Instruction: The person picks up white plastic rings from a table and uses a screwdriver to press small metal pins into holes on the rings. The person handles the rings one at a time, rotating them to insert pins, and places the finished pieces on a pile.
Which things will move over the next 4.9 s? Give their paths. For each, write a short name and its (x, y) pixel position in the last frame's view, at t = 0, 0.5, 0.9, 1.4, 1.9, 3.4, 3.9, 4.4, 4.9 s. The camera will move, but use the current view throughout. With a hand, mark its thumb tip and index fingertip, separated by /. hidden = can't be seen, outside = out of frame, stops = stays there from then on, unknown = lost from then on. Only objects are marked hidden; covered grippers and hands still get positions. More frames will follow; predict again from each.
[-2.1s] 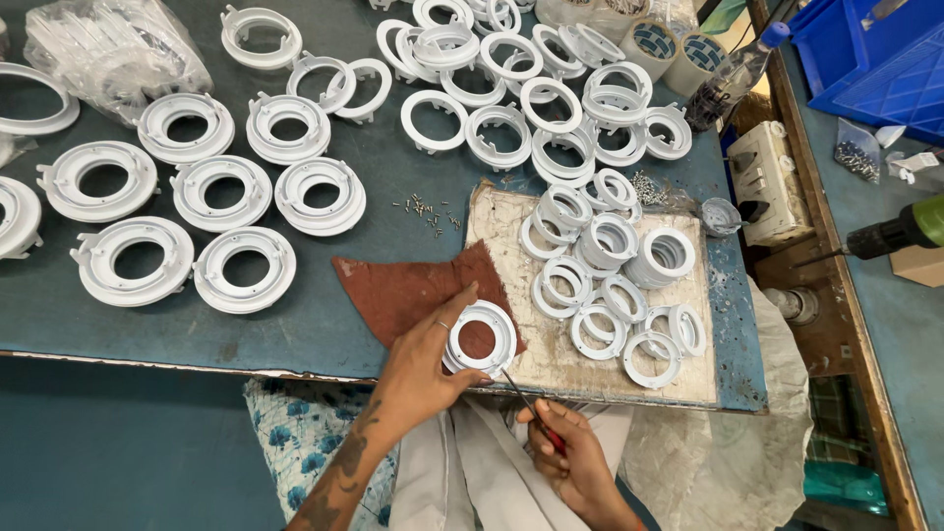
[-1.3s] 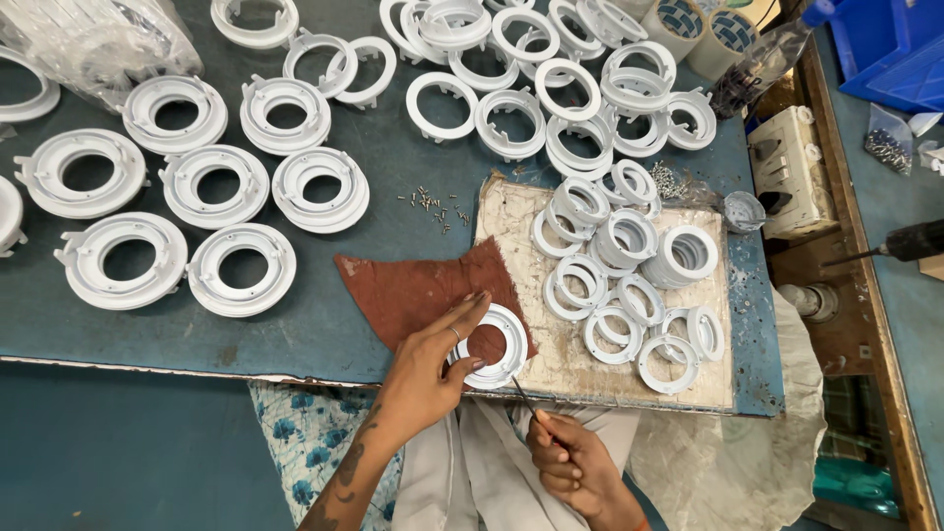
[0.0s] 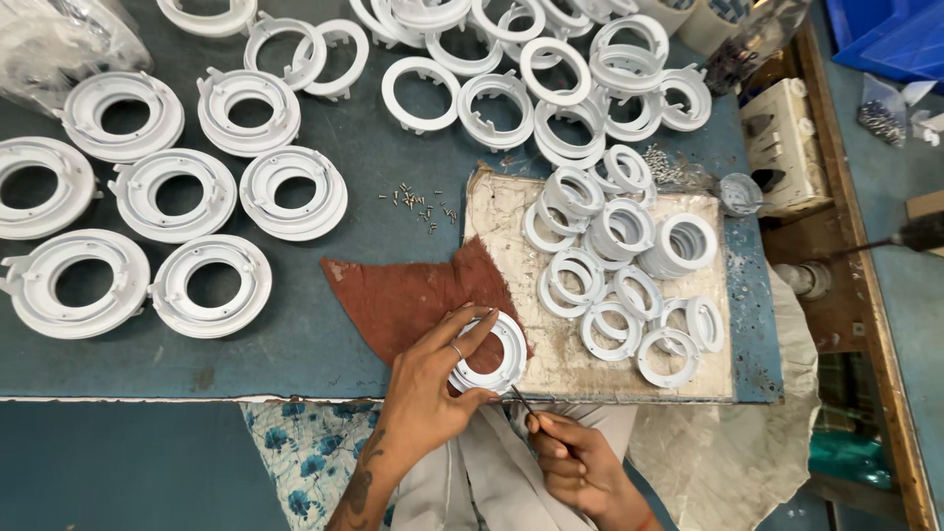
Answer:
white plastic ring assembly: (485, 353) (487, 354) (485, 349) (487, 358) (506, 397) (518, 389) (531, 362) (475, 357) (480, 362)
red-handled screwdriver: (540, 423) (548, 420) (540, 421) (547, 421) (583, 439) (574, 372) (583, 372) (585, 396) (587, 419)
left hand: (493, 399)/(495, 312) (496, 400)/(482, 302) (499, 393)/(483, 306) (499, 399)/(480, 311) (515, 447)/(497, 342) (492, 390)/(494, 373) (482, 383)/(485, 340) (420, 347)/(424, 312) (494, 395)/(486, 308)
right hand: (551, 420)/(539, 431) (545, 424)/(546, 412) (548, 419)/(550, 446) (546, 426)/(541, 422) (551, 435)/(558, 396) (549, 382)/(540, 362) (554, 380)/(554, 352) (470, 403)/(475, 368) (578, 427)/(578, 399)

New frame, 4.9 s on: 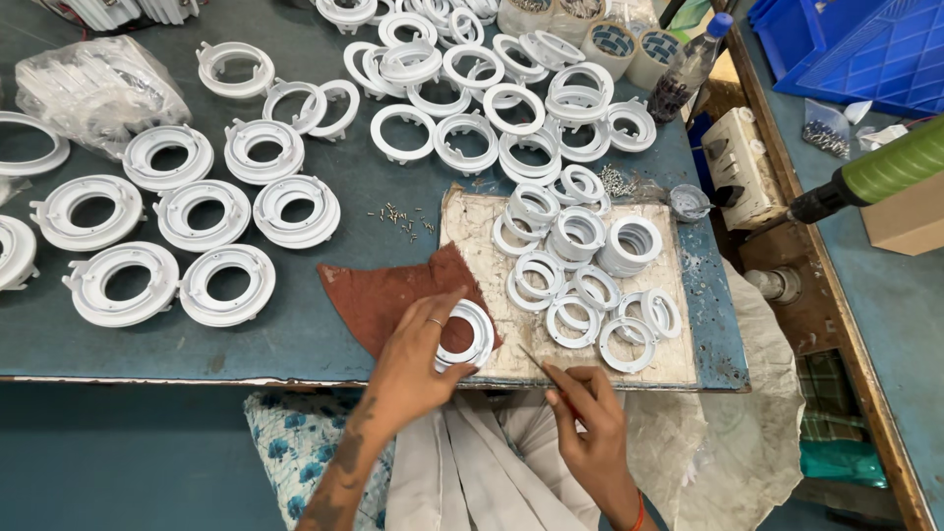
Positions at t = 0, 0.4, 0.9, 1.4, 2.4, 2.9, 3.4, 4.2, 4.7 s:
red-handled screwdriver: (558, 383) (529, 395) (531, 395) (530, 395) (526, 408) (527, 405) (523, 410) (521, 416) (526, 402)
right hand: (551, 392)/(548, 367) (533, 411)/(523, 382) (534, 409)/(523, 380) (530, 409)/(521, 383) (525, 413)/(530, 407) (520, 405)/(518, 410) (524, 401)/(515, 410) (522, 403)/(513, 419) (523, 402)/(521, 397)

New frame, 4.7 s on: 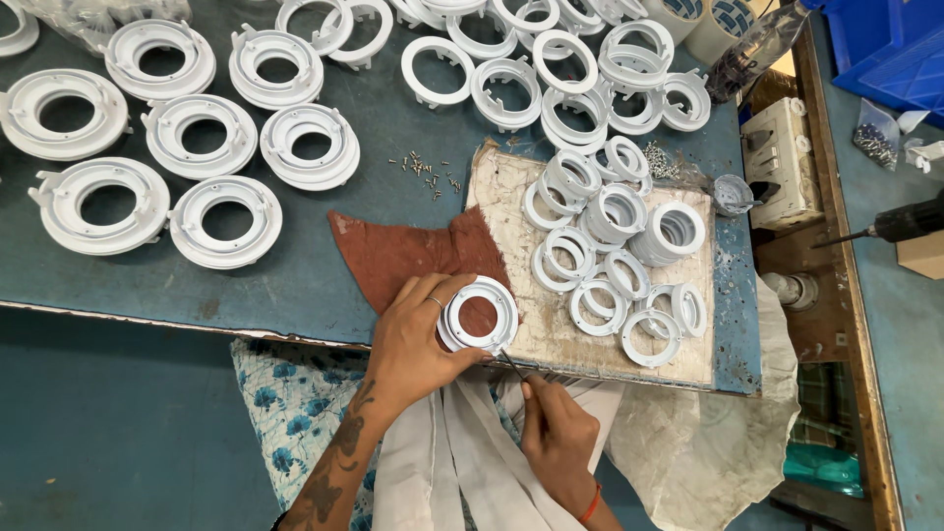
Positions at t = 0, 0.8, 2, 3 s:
left hand: (484, 356)/(473, 279) (484, 359)/(474, 282) (462, 327)/(476, 275) (489, 370)/(492, 339)

